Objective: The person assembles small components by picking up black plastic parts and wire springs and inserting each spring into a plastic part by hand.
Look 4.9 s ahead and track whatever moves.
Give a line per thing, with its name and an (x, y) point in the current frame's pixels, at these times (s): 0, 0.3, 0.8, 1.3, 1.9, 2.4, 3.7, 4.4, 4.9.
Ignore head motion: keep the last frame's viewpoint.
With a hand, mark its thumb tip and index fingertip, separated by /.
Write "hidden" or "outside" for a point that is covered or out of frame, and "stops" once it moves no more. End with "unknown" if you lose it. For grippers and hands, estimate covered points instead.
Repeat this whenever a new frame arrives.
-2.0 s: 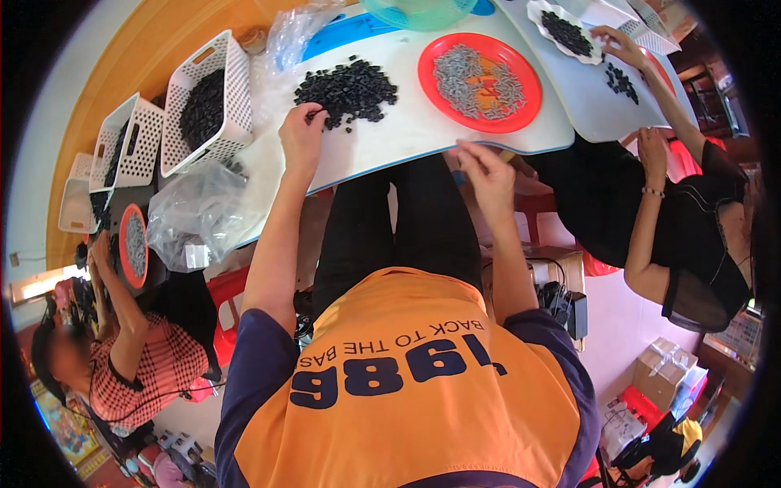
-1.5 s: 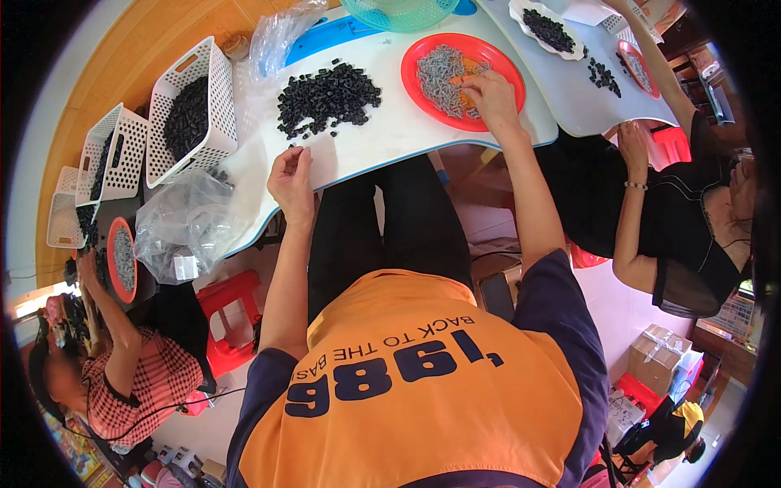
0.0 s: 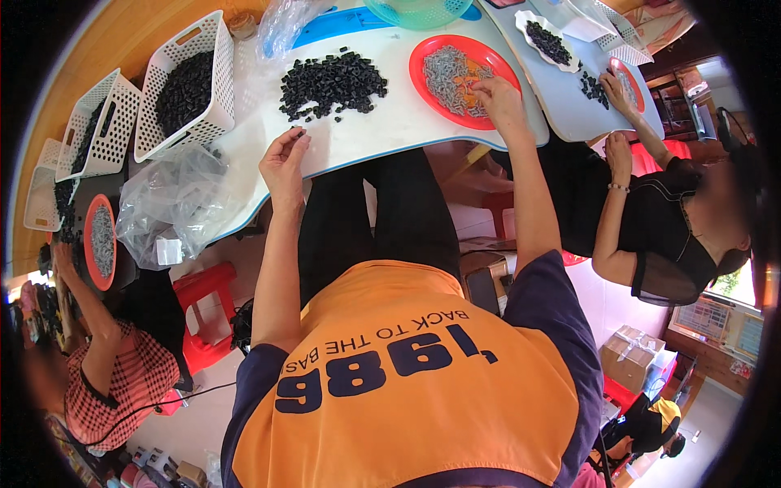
small black plastic part: (301, 132) (302, 131) (300, 134) (327, 183) (307, 199) (318, 198) (305, 195) (289, 190) (287, 196)
small black plastic insert: hidden hidden hidden hidden hidden hidden hidden (327, 131) (292, 192)
left hand: (305, 138)/(301, 129) (306, 138)/(301, 129) (302, 140)/(297, 129) (319, 193)/(316, 169) (307, 210)/(306, 190) (306, 206)/(307, 197) (298, 203)/(298, 197) (278, 198)/(282, 189) (278, 207)/(276, 193)
right hand: (477, 92)/(476, 86) (469, 80)/(470, 75) (468, 79)/(469, 76) (412, 118)/(402, 109) (331, 192)/(326, 182) (324, 198)/(320, 189) (595, 430)/(590, 436) (334, 137)/(328, 129) (299, 196)/(288, 184)

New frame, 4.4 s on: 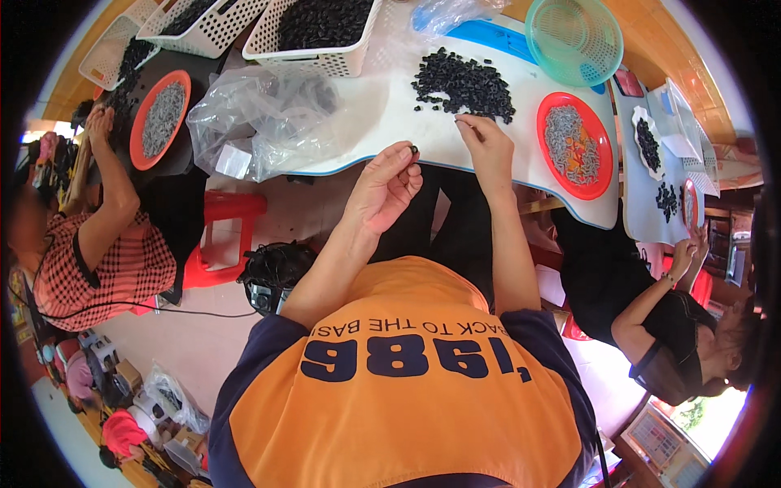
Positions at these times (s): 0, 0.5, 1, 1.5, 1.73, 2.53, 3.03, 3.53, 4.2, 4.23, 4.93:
small black plastic part: (414, 150) (415, 154) (414, 158) (417, 179) (419, 175) (415, 176) hidden hidden hidden hidden hidden
small black plastic insert: (458, 118) (422, 152) (418, 159) (419, 179) (420, 172) (417, 175) hidden hidden hidden hidden hidden
left hand: (401, 152)/(406, 146) (402, 158)/(405, 146) (402, 157)/(408, 145) (412, 172)/(417, 163) (409, 179)/(411, 170) (403, 175)/(410, 174) (352, 45)/(363, 41) (436, 94)/(438, 87) (454, 95)/(454, 86) (453, 103)/(452, 94) (436, 209)/(438, 203)
right hand: (461, 127)/(459, 118) (426, 159)/(422, 144) (419, 167)/(421, 153) (419, 187)/(413, 164) (420, 185)/(413, 162) (410, 187)/(408, 167) (449, 173)/(447, 151) (531, 178)/(530, 163) (596, 138)/(597, 134) (595, 135)/(596, 132) (590, 140)/(587, 131)

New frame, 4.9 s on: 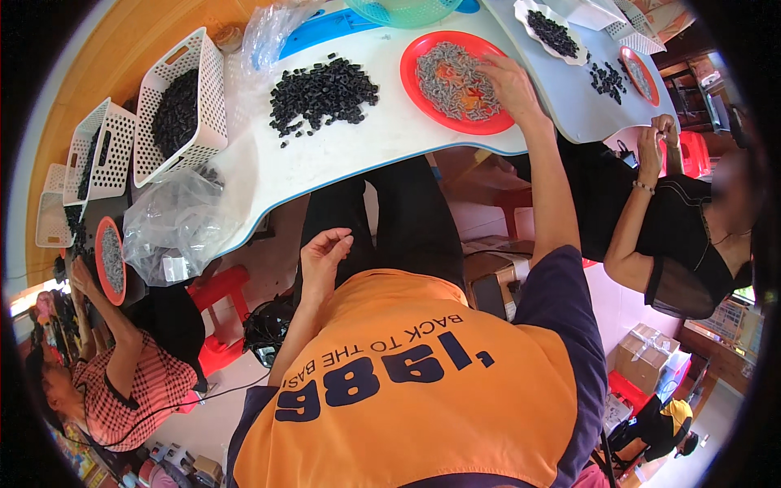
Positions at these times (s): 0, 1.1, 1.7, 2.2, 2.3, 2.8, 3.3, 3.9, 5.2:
small black plastic part: hidden hidden hidden (330, 227) (322, 220) (301, 227) (298, 248) (281, 257) (300, 236)
small wire spring: hidden hidden hidden hidden (442, 60) (296, 227) hidden hidden hidden
small black plastic insert: hidden hidden hidden hidden hidden hidden hidden (299, 141) (300, 237)
left hand: (349, 240)/(349, 232) (343, 242)/(343, 235) (344, 243)/(344, 235) (320, 229)/(321, 222) (310, 222)/(313, 214) (292, 236)/(292, 225) (290, 256)/(292, 248) (276, 263)/(277, 255) (289, 238)/(296, 226)
right hand: (485, 74)/(477, 66) (448, 68)/(445, 64) (455, 73)/(453, 68) (446, 64)/(445, 58) (444, 68)/(442, 61) (308, 226)/(299, 218) (310, 241)/(299, 231) (305, 143)/(302, 137) (308, 242)/(306, 237)

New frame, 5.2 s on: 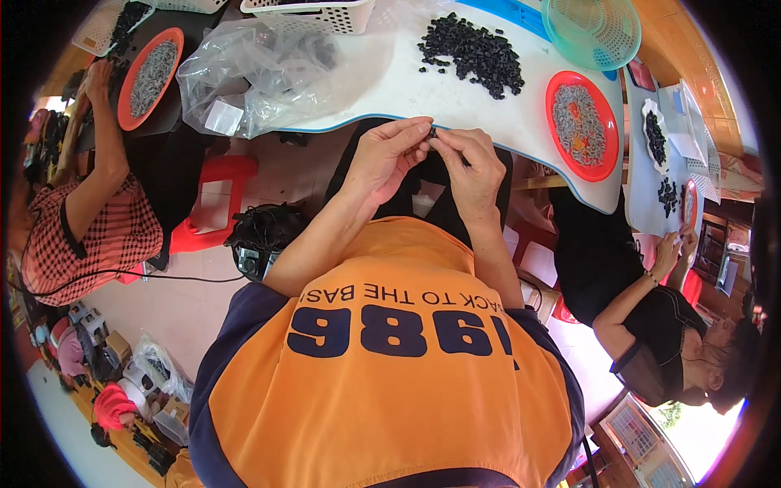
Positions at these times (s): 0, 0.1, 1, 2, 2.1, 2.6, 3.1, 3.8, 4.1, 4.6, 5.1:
small black plastic part: (431, 132) (435, 131) (425, 153) (436, 154) hidden hidden hidden hidden hidden hidden hidden
small black plastic insert: (434, 132) (437, 131) (427, 153) (437, 154) hidden hidden hidden hidden hidden hidden hidden
small black plastic part: hidden hidden hidden hidden hidden hidden (482, 46) (440, 115) (455, 111) (461, 106) (444, 107)
small wire spring: hidden hidden hidden hidden hidden hidden hidden hidden hidden (474, 103) (455, 111)
left hand: (421, 126)/(430, 122) (424, 127)/(433, 123) (420, 149)/(427, 143) (430, 135)/(436, 131) (407, 78)/(412, 75) (468, 41)/(471, 34) (488, 54)/(487, 45) (441, 120)/(442, 111) (448, 112)/(451, 102) (446, 109)/(452, 97) (436, 113)/(440, 93)
right hand: (436, 142)/(443, 135) (436, 142)/(443, 135) (425, 160)/(425, 139) (446, 154)/(451, 116) (474, 141)/(472, 118) (520, 143)/(517, 128) (569, 146)/(567, 136) (583, 102)/(584, 98) (591, 96)/(588, 92) (485, 108)/(481, 98) (468, 115)/(464, 106)

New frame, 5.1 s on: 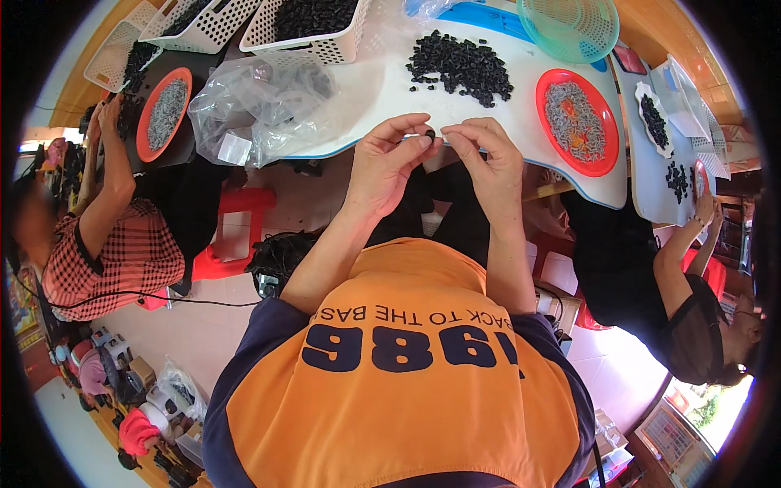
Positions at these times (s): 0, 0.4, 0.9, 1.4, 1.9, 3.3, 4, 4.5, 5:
small black plastic part: (430, 134) (436, 134) (415, 130) (404, 135) (409, 136) (404, 152) (412, 148) hidden hidden
small black plastic insert: hidden hidden hidden (437, 88) (428, 125) (405, 149) (415, 148) hidden hidden
left hand: (422, 141)/(424, 120) (430, 143)/(427, 119) (406, 140)/(407, 125) (394, 144)/(395, 132) (397, 142)/(398, 130) (393, 155)/(397, 150) (398, 153)/(406, 150) (362, 79)/(372, 74) (440, 79)/(441, 74)
right hand: (453, 139)/(448, 130) (452, 141)/(451, 129) (441, 113)/(441, 102) (443, 94)/(439, 89) (431, 131)/(421, 117) (403, 164)/(395, 143) (413, 158)/(406, 145) (445, 145)/(443, 122) (518, 133)/(511, 120)

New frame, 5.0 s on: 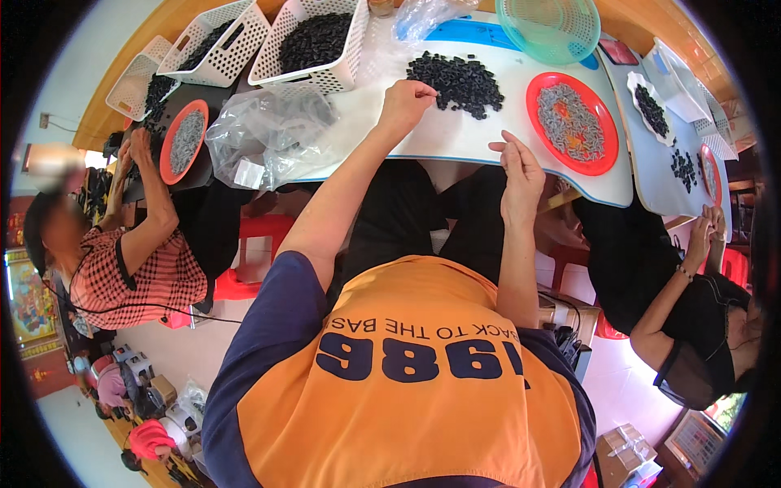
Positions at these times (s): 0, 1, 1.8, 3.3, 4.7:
small black plastic part: hidden hidden (436, 154) (452, 170) (395, 160)
small wire spring: hidden hidden (581, 125) (457, 167) hidden
left hand: (432, 101)/(434, 96) (432, 99)/(431, 94) (435, 151)/(434, 146) (449, 181)/(451, 166) (386, 166)/(393, 152)
right hand: (509, 144)/(502, 133) (525, 149)/(520, 137) (584, 126)/(586, 123) (470, 175)/(472, 168) (425, 142)/(417, 132)

